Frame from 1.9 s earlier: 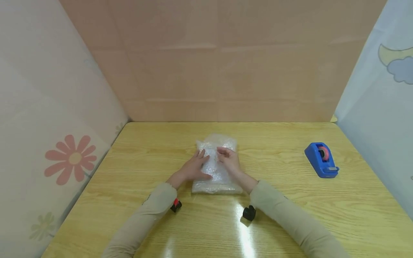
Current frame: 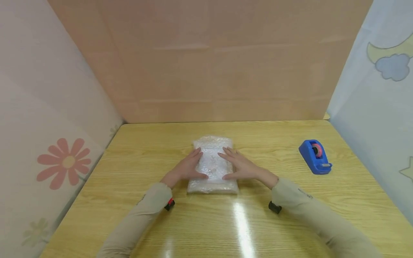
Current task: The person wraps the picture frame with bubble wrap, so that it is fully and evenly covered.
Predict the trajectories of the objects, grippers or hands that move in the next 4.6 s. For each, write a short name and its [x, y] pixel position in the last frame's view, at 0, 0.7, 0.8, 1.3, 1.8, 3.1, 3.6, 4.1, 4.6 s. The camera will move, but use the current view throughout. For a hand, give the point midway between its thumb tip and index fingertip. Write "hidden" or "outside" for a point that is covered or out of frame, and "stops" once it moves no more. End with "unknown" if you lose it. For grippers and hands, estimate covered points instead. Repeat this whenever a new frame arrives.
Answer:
strip of clear tape: hidden hidden hidden hidden hidden hidden hidden [325, 165] [330, 173]

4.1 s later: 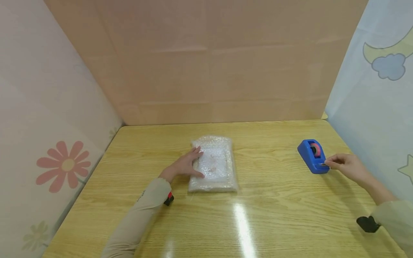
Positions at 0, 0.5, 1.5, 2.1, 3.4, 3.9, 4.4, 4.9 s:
strip of clear tape: [323, 164] [329, 172] [326, 170] [326, 176] [215, 156] [204, 159] stops
right hand: [333, 164] [339, 178] [333, 171] [330, 172] [220, 154] [207, 159] [209, 160] [210, 163]

